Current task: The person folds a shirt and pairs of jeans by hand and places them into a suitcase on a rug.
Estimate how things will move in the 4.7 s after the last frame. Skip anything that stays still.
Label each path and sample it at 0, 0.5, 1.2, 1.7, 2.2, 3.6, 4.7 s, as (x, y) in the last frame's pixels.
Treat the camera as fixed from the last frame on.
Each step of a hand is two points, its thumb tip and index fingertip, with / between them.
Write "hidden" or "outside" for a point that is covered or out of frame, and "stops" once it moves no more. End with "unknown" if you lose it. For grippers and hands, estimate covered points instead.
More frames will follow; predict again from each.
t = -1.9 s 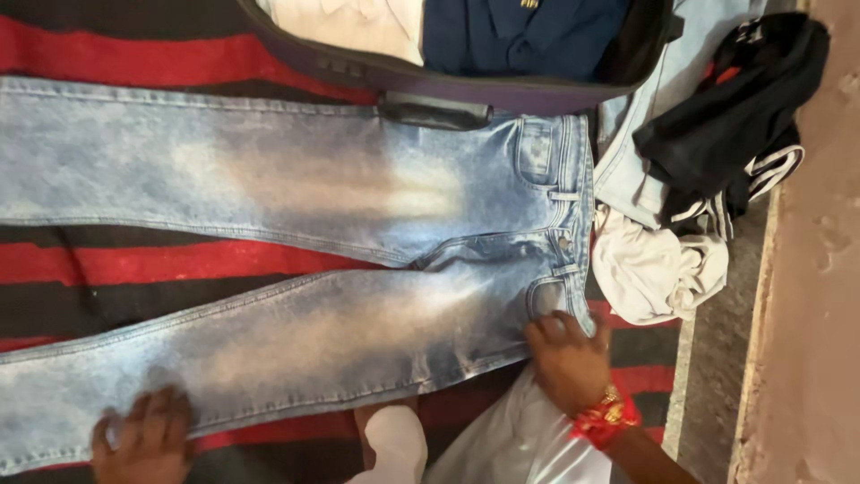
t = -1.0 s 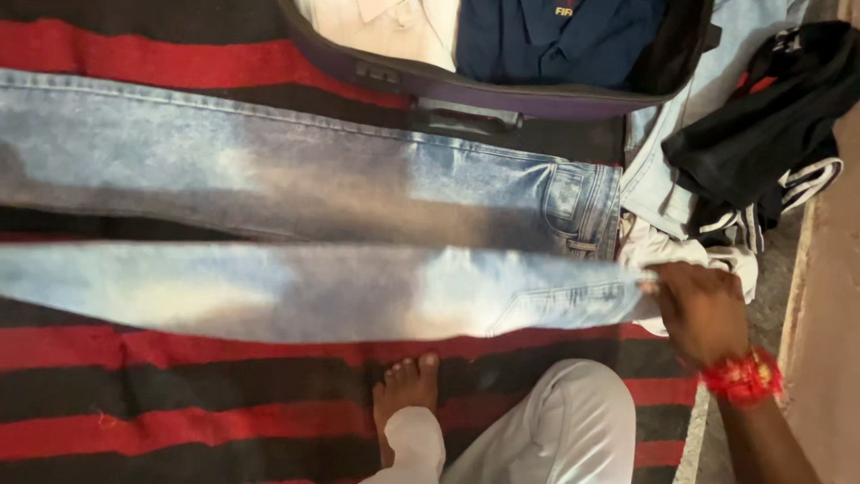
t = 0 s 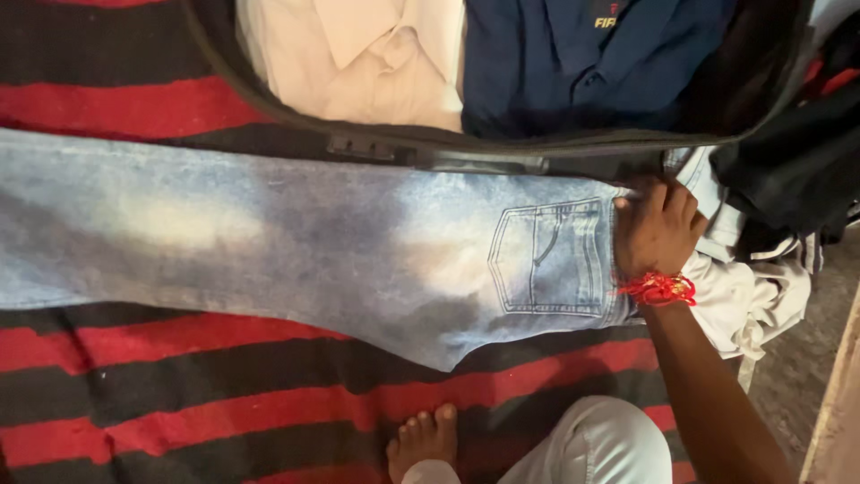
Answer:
faded blue G-Star jeans: (343, 249) (312, 237) (332, 269) hidden (533, 371) (345, 301) (363, 295)
left hand: (448, 424)/(441, 412) (441, 400)/(435, 406) (444, 432)/(424, 432) outside/(191, 439) (293, 422)/(291, 405) (424, 419)/(415, 409) (37, 293)/(1, 320)
right hand: (618, 199)/(650, 188) (605, 194)/(635, 176) (659, 469)/(769, 259) unknown

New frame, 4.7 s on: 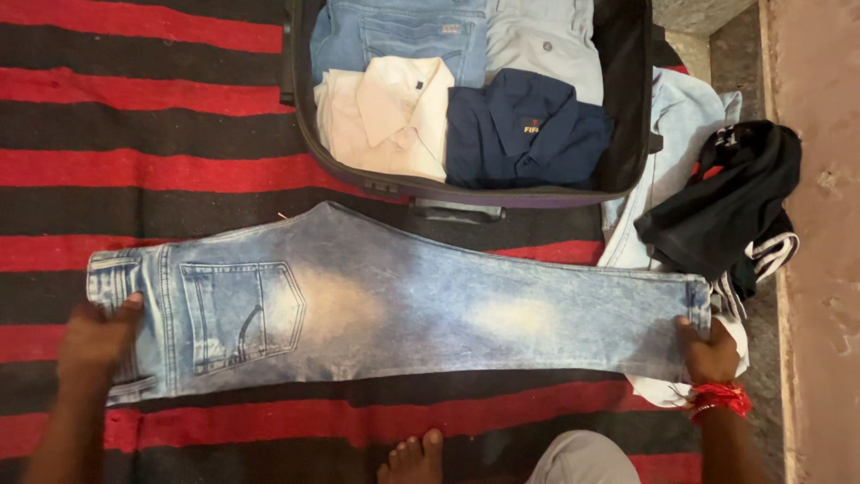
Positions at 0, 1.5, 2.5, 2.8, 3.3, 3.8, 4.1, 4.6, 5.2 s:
faded blue G-Star jeans: (383, 302) (411, 313) (394, 306) (367, 312) (344, 315) (332, 305) (330, 312) (280, 316) (273, 322)
left hand: (138, 298)/(102, 323) (565, 316)/(558, 310) (555, 336)/(536, 314) (483, 310)/(515, 305) (459, 310)/(454, 307) (486, 321)/(459, 280) (450, 310)/(431, 274) (325, 297)/(370, 284) (396, 311)/(366, 274)
right hand: (682, 323)/(692, 323) (568, 316)/(587, 287) (607, 324)/(616, 303) (515, 337)/(530, 300) (462, 313)/(477, 274) (512, 310)/(534, 290) (503, 317)/(510, 297) (373, 359)/(375, 311) (376, 345)/(386, 310)

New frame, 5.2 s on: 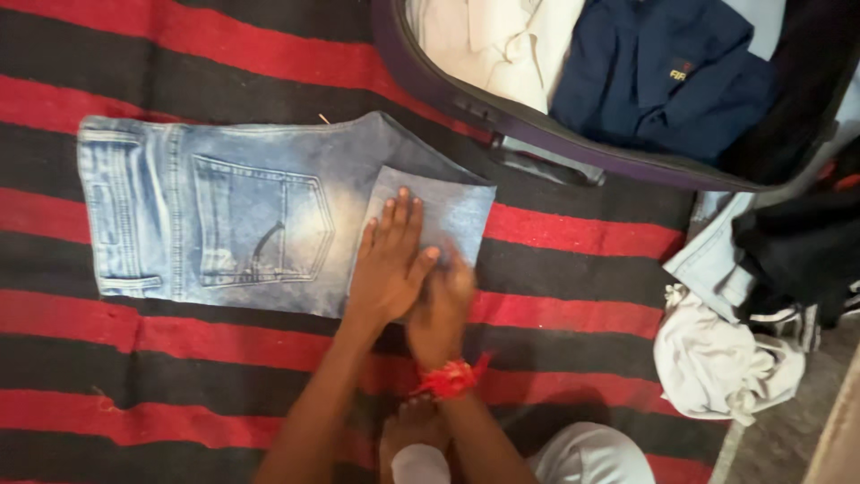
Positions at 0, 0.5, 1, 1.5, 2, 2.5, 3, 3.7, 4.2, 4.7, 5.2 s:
faded blue G-Star jeans: (296, 222) (341, 224) (484, 280) (453, 273) (467, 269) (503, 288) (479, 294) (429, 261) (425, 262) (480, 279) (510, 289)
left hand: (436, 250)/(413, 197) (489, 273)/(439, 207) (629, 332)/(577, 266) (440, 260)/(500, 262) (463, 275)/(518, 274) (619, 339)/(591, 293) (516, 359)/(516, 310) (359, 279)/(353, 261) (324, 263)/(319, 244) (273, 256)/(244, 220) (472, 306)/(453, 249)
right hand: (403, 281)/(425, 246) (488, 272)/(486, 248) (641, 347)/(640, 318) (482, 321)/(512, 271) (513, 318)/(522, 267) (634, 338)/(596, 292) (619, 357)/(556, 303) (369, 278)/(397, 232) (479, 279)/(497, 263) (534, 294)/(555, 271) (563, 299)/(563, 282)

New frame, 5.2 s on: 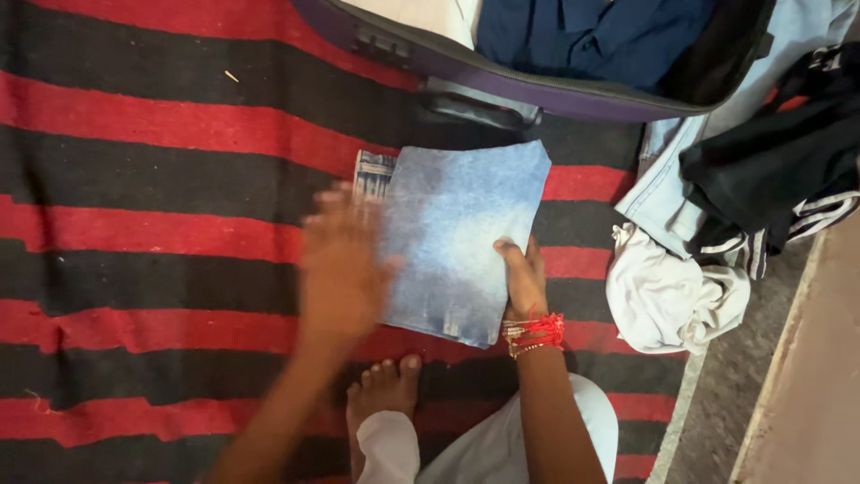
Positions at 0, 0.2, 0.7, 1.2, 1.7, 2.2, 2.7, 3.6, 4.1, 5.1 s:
faded blue G-Star jeans: (450, 242) (451, 236) (451, 223) (465, 255) (451, 245) (454, 254) (509, 279) (423, 287) (577, 170) outside
left hand: (397, 260)/(369, 201) (457, 257)/(448, 203) (455, 246)/(449, 193) (459, 259)/(435, 206) (376, 235)/(388, 230) (418, 220)/(384, 213) (437, 231)/(442, 225) (373, 255)/(368, 252) (491, 156)/(469, 102) outside
right hand: (502, 246)/(504, 229) (500, 244)/(510, 228) (452, 212)/(487, 163) (497, 272)/(500, 250) (407, 363)/(399, 301) (518, 276)/(523, 266) (580, 350)/(613, 299) (496, 288)/(494, 268) (723, 224)/(724, 170) outside

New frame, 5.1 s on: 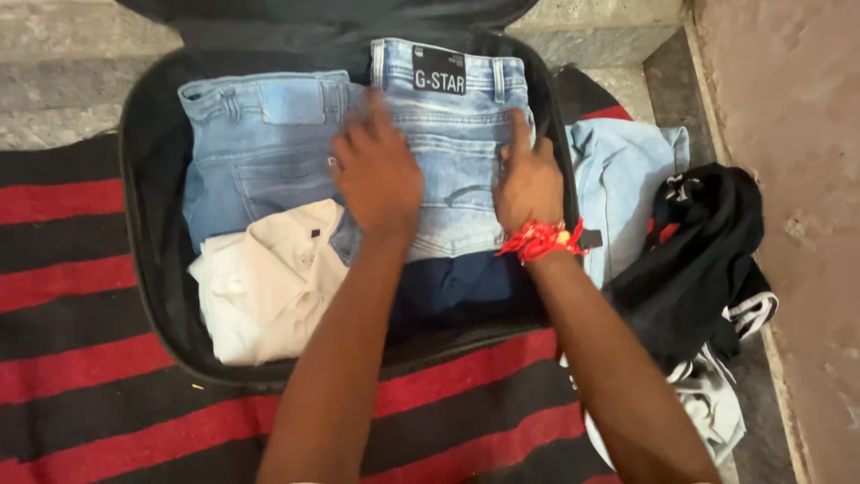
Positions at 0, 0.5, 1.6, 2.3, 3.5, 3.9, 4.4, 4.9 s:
faded blue G-Star jeans: (450, 155) (448, 165) (452, 189) (472, 179) (443, 184) stops
pale light blue jeans: (621, 188) (621, 188) (621, 188) (621, 188) (621, 188) (621, 188) (649, 235) (810, 340)
left hand: (398, 146)/(363, 106) (421, 148)/(408, 99) (470, 240)/(451, 175) (473, 252)/(459, 189) (455, 259)/(441, 202) (458, 255)/(441, 198) (481, 268)/(458, 206) outside
right hand: (508, 155)/(518, 107) (458, 180)/(469, 129) (457, 151)/(482, 106) (381, 142)/(400, 88) (505, 267)/(519, 233) (565, 338)/(618, 314) (629, 338)/(646, 329) outside

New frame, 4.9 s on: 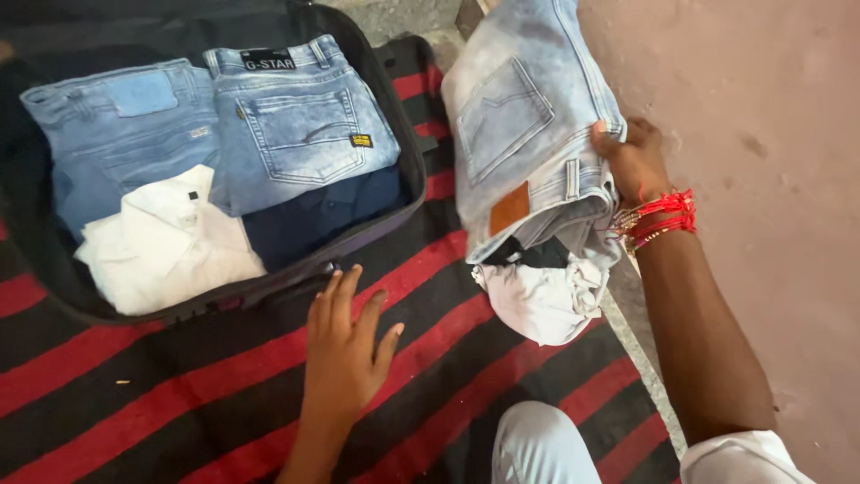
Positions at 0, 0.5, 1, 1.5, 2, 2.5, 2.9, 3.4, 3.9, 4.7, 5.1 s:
pale light blue jeans: (537, 134) (487, 374) (352, 425) (274, 432) outside (289, 448) (248, 441) (222, 420) (233, 448) (266, 450) (277, 448)
left hand: (398, 329)/(380, 293) (464, 414)/(456, 334) (182, 483)/(220, 422) outside/(221, 430) outside outside (246, 400)/(223, 389) (288, 393)/(283, 391) (340, 417)/(332, 418) (353, 417)/(336, 404) (372, 415)/(346, 400)
right hand: (592, 130)/(590, 129) (533, 332)/(509, 327) (563, 279)/(565, 275) outside/(294, 422) (331, 375)/(324, 365) (375, 290)/(395, 285) (274, 411)/(298, 382) (333, 372)/(332, 360) (327, 408)/(320, 404) (343, 401)/(325, 400) (336, 398)/(316, 394)

